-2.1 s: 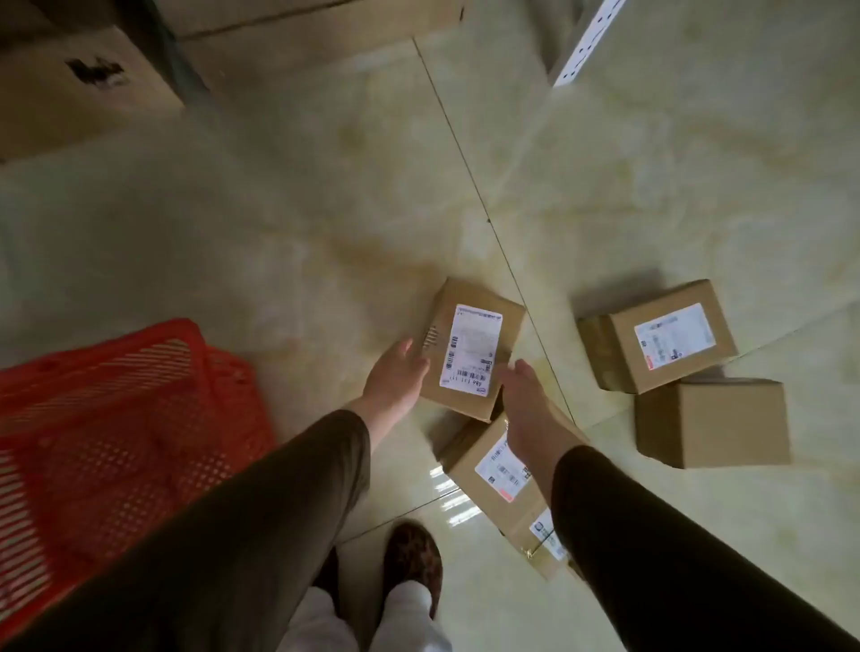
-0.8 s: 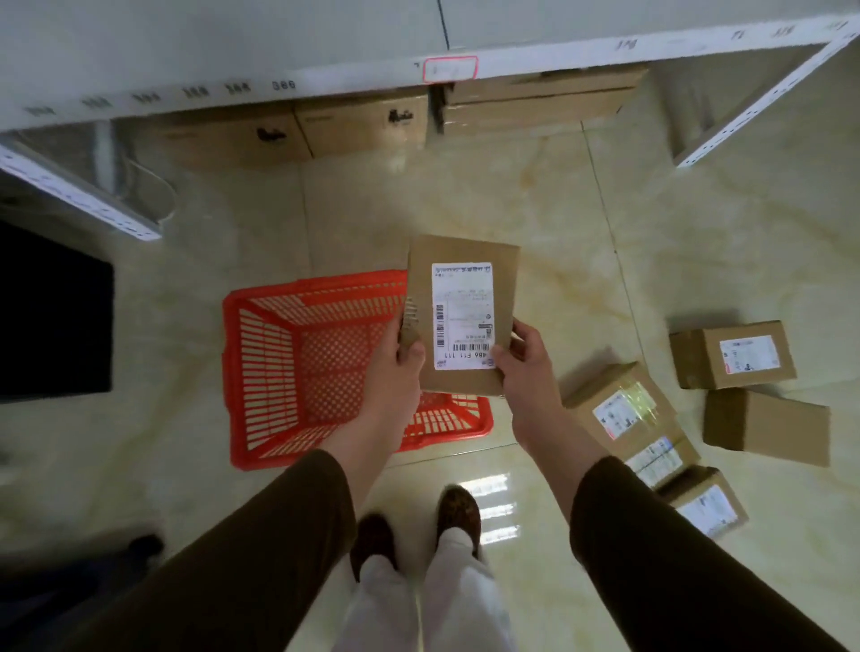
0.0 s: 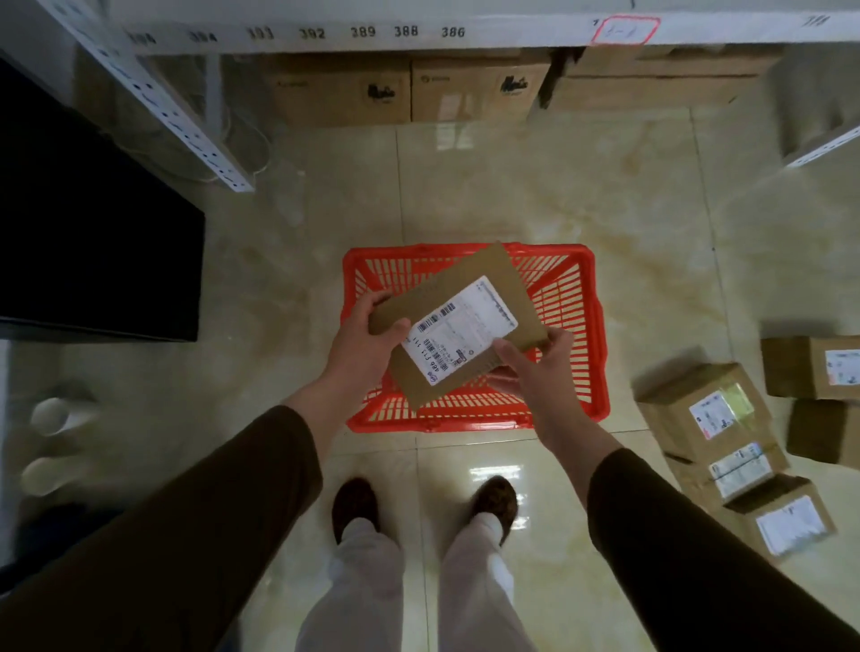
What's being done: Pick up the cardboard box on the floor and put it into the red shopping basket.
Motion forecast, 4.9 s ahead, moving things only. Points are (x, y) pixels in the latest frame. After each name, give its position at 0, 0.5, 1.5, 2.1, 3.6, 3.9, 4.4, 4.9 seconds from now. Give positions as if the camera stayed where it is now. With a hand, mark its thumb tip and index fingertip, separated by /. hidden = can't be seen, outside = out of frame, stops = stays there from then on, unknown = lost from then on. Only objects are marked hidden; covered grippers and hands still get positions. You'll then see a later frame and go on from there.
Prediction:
cardboard box with white shipping label: (458, 327) (453, 332) (414, 338) (410, 337) (398, 332) stops
left hand: (407, 317)/(393, 291) (419, 315)/(412, 271) (398, 345)/(386, 294) (398, 362)/(394, 324) (737, 493)/(726, 477) (775, 490)/(766, 476) (740, 436)/(705, 411) (699, 421)/(653, 399)
right hand: (497, 346)/(529, 328) (487, 332)/(529, 310) (436, 373)/(441, 353) (442, 371)/(437, 363) (821, 537)/(810, 527) outside (839, 443)/(826, 428) (761, 408)/(752, 396)

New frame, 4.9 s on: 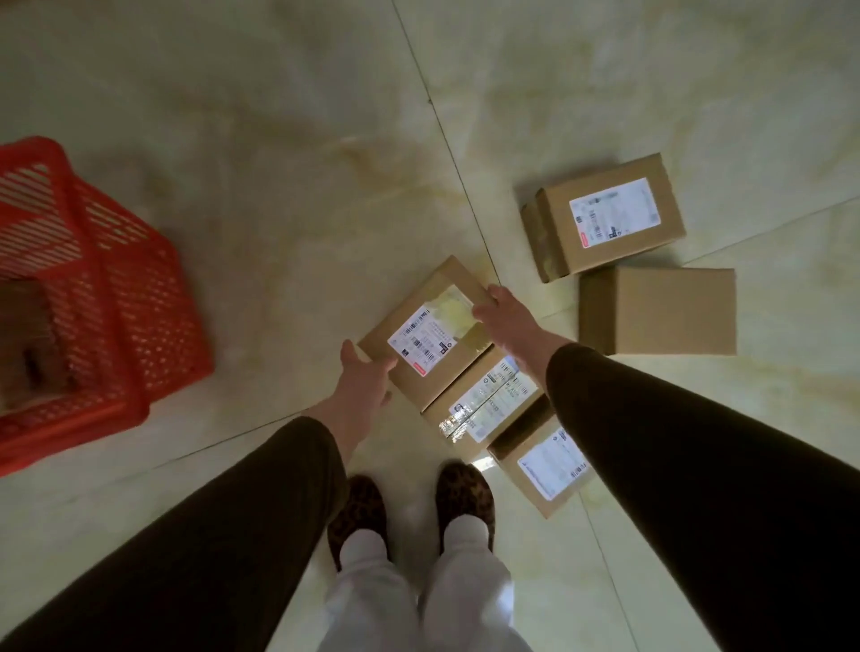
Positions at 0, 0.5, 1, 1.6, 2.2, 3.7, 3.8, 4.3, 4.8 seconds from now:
cardboard box with label and yellow tape: (430, 332) (412, 288) (224, 239) outside outside (36, 318) stops
left hand: (395, 356)/(349, 340) (344, 322)/(308, 273) (60, 319)/(3, 239) outside outside outside outside outside (30, 462)/(63, 430)
right hand: (477, 311)/(482, 295) (490, 261)/(481, 243) (319, 182)/(312, 155) outside outside (82, 358)/(101, 343) (83, 366)/(103, 347) outside (233, 527)/(292, 481)

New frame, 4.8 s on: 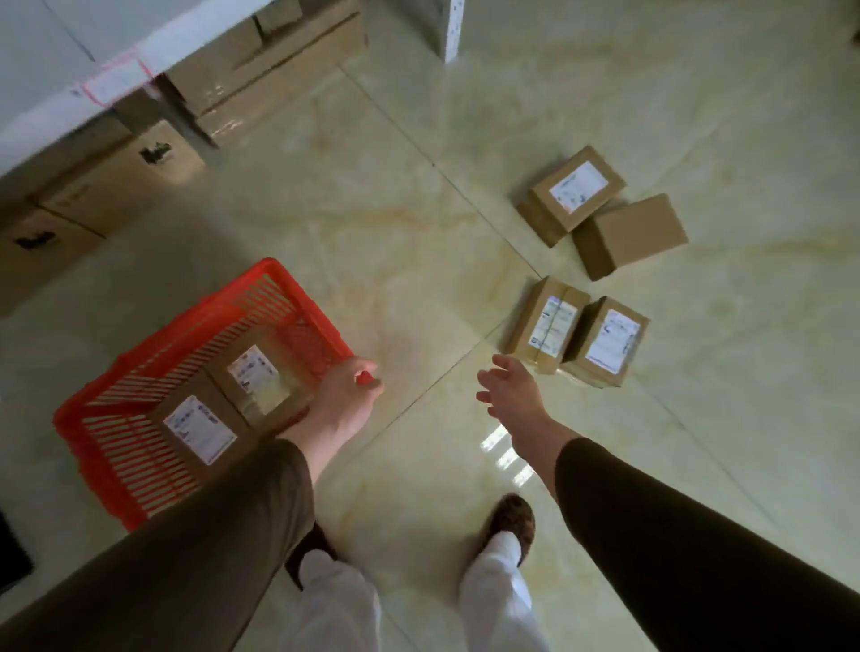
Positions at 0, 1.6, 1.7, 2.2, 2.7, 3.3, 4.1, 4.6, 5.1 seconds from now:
narrow cardboard box with taped label: (550, 324) (550, 324) (550, 324) (544, 315) (519, 277) (400, 366) (257, 430) (257, 384) (279, 341)
left hand: (377, 383)/(375, 373) (544, 325)/(527, 322) (537, 335)/(512, 331) (522, 328)/(488, 336) (483, 288)/(447, 299) (345, 384)/(321, 394) (204, 449)/(178, 440) (212, 383)/(178, 363) (285, 348)/(271, 353)
right hand: (480, 377)/(489, 361) (594, 273)/(588, 273) (580, 278)/(574, 274) (567, 273)/(558, 270) (558, 223)/(546, 218) (439, 300)/(434, 295) (291, 364)/(305, 370) (265, 376)/(301, 352) (280, 381)/(323, 347)

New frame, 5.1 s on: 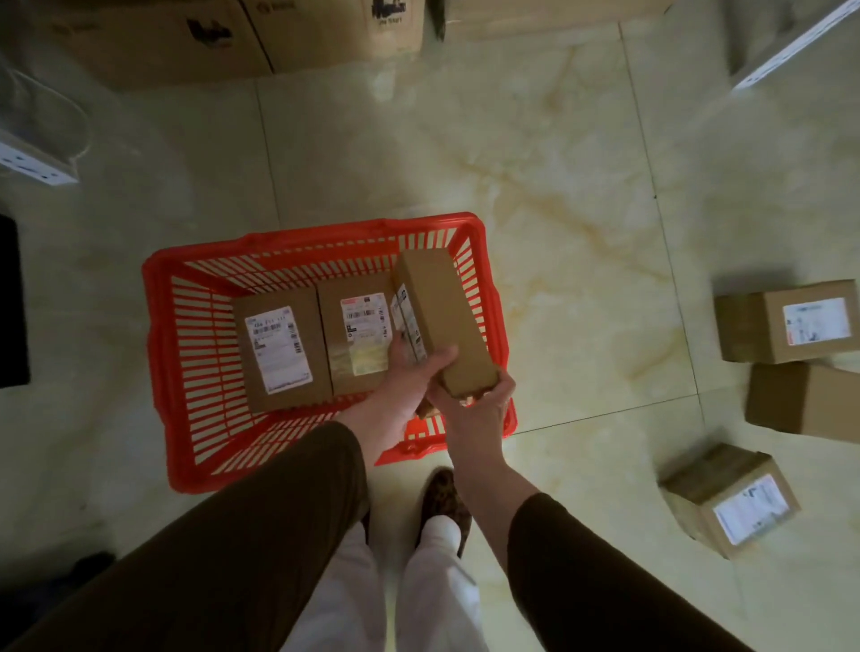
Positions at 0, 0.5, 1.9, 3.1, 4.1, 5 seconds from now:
narrow cardboard box with taped label: (441, 323) (440, 315) (431, 308) stops
cardboard box with red-marked white label: (795, 323) (795, 323) (795, 323) (795, 323) (795, 323) (841, 309)
left hand: (457, 343)/(417, 325) (451, 355)/(433, 332) (459, 371)/(442, 356) outside outside/(813, 341) (830, 336)/(802, 315)
right hand: (429, 377)/(489, 361) (462, 371)/(466, 367) (513, 379)/(497, 388) outside outside outside

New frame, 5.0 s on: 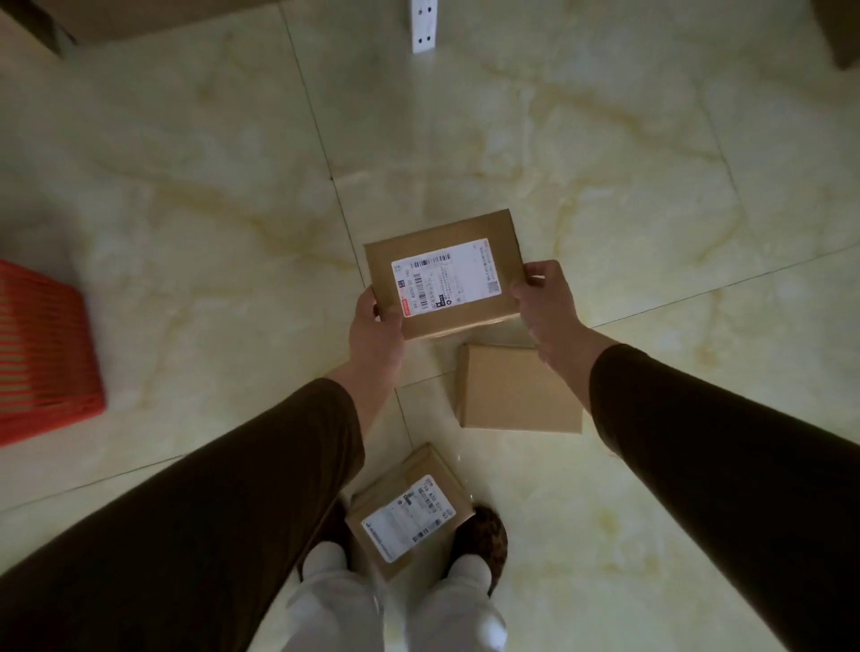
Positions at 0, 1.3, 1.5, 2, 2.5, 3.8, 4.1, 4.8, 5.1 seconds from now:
cardboard box with red-marked white label: (445, 274) outside outside outside outside outside outside outside outside
left hand: (393, 307)/(383, 287) outside outside outside outside outside outside outside outside
right hand: (517, 285)/(522, 271) outside outside outside outside outside outside outside outside

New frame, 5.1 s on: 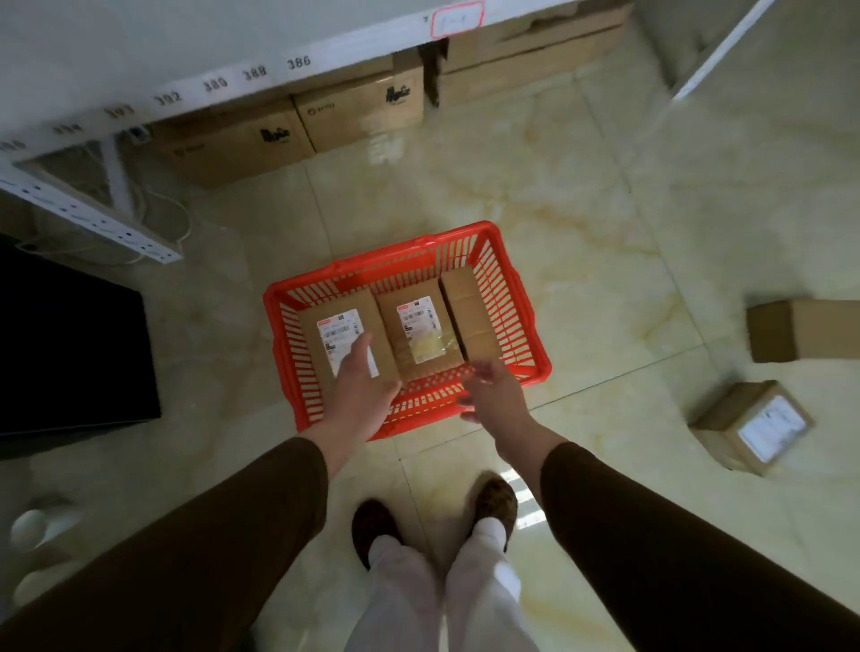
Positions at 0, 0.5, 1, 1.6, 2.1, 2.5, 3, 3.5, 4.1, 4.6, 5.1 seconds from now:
plain brown cardboard box: (809, 329) (809, 329) (809, 329) (809, 329) (809, 329) (790, 332) (818, 304) (784, 298) (641, 322) (533, 360) (483, 344)
left hand: (398, 375)/(367, 328) (586, 404)/(560, 358) (772, 407)/(741, 367) outside/(859, 364) (859, 340)/(814, 323) (812, 333)/(777, 325) (837, 313)/(812, 309) (819, 325)/(791, 317) (660, 359)/(626, 342) (525, 395)/(488, 392) (480, 371)/(431, 366)
right hand: (467, 379)/(470, 367) (686, 418)/(675, 410) outside/(840, 421) outside outside outside outside outside (760, 317)/(757, 303) (632, 334)/(620, 328) (544, 284)/(546, 284)

